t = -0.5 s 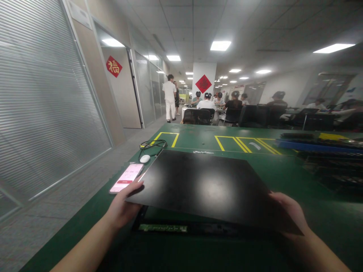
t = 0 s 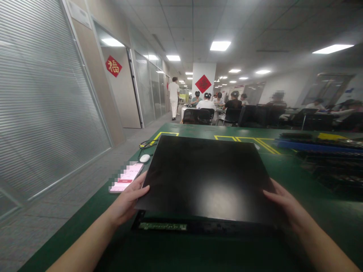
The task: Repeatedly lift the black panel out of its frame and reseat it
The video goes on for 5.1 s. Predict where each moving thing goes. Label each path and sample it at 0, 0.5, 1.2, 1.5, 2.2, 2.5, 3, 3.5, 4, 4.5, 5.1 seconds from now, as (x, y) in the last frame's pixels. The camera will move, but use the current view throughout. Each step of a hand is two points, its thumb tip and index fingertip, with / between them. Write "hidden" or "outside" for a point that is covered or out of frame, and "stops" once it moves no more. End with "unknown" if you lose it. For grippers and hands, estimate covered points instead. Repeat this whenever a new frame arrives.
black flat panel: (208, 175) (212, 161) (208, 175) (208, 178) stops
left hand: (153, 185)/(157, 166) (153, 184)/(152, 165) (161, 190)/(162, 176) (163, 193)/(161, 179) (164, 197)/(159, 177) (163, 197)/(159, 178) (164, 197)/(159, 178) (164, 197)/(162, 176) (164, 197)/(158, 170) stops
right hand: (262, 190)/(257, 176) (263, 188)/(268, 174) (253, 191)/(253, 178) (252, 191)/(252, 180) (252, 192)/(251, 181) stops

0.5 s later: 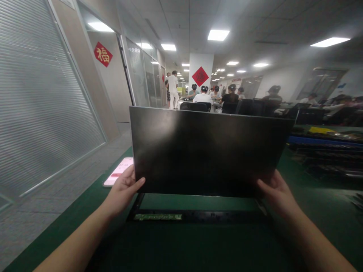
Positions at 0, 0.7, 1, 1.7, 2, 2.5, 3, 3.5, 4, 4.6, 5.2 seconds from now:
black flat panel: (207, 153) (203, 168) (203, 170) (201, 172) stops
left hand: (147, 178)/(146, 158) (156, 183)/(156, 170) (157, 186)/(156, 172) (158, 189)/(154, 171) (158, 189)/(154, 171) (158, 190)/(154, 172) (159, 189)/(157, 170) (158, 189)/(153, 164) stops
right hand: (256, 179)/(260, 165) (246, 182)/(246, 170) (245, 182)/(246, 172) (245, 183)/(245, 173) (245, 184)/(245, 174) (245, 184)/(245, 174) stops

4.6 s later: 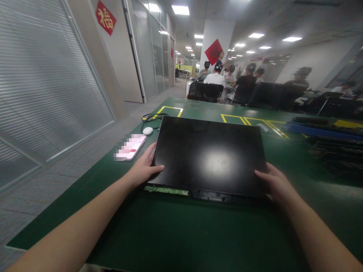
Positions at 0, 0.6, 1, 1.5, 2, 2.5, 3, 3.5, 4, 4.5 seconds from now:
black flat panel: (209, 155) (208, 156) (209, 156) (209, 156) (209, 155) (209, 155) (209, 155) (209, 155) (210, 160) (209, 164)
left hand: (167, 166)/(161, 142) (167, 167)/(161, 143) (166, 166)/(160, 143) (166, 166)/(160, 142) (164, 165)/(159, 142) (165, 165)/(160, 142) (164, 166)/(160, 143) (163, 165)/(161, 144) (164, 167)/(161, 150) (163, 168)/(162, 155)

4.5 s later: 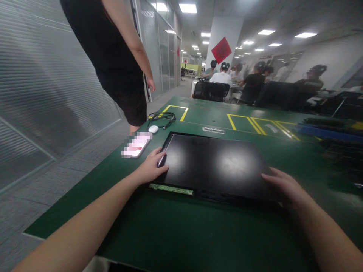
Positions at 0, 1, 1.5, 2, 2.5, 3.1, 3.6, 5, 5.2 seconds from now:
right hand: (259, 175)/(257, 166) (260, 172)/(258, 160) (258, 172)/(255, 161) (257, 172)/(255, 163) (257, 171)/(256, 163) (270, 170)/(268, 161) (263, 185)/(264, 161) (284, 201)/(261, 172) (283, 202)/(261, 173)

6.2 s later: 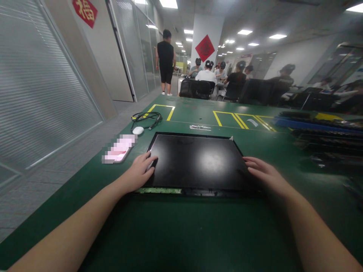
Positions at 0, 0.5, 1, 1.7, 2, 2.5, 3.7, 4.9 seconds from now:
left hand: (153, 166)/(157, 158) (153, 167)/(157, 158) (153, 166)/(157, 158) (153, 166)/(157, 158) (156, 174)/(158, 159) (156, 183)/(161, 165) (152, 169)/(153, 161) (142, 166)/(151, 159)
right hand: (247, 168)/(242, 159) (242, 170)/(239, 161) (239, 171)/(235, 161) (240, 170)/(236, 163) (242, 176)/(239, 164) (246, 190)/(239, 165) (248, 170)/(242, 165) (251, 172)/(242, 169)

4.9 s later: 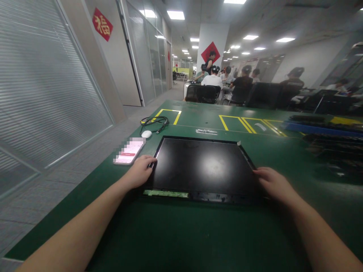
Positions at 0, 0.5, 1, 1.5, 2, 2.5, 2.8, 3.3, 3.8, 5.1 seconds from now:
left hand: (150, 169)/(159, 162) (151, 166)/(156, 162) (150, 168)/(155, 165) (148, 172)/(157, 165) (148, 172)/(157, 165) (152, 168)/(156, 154) (153, 159)/(153, 146) (154, 163)/(151, 151) (156, 165)/(153, 152) (160, 163)/(158, 149)

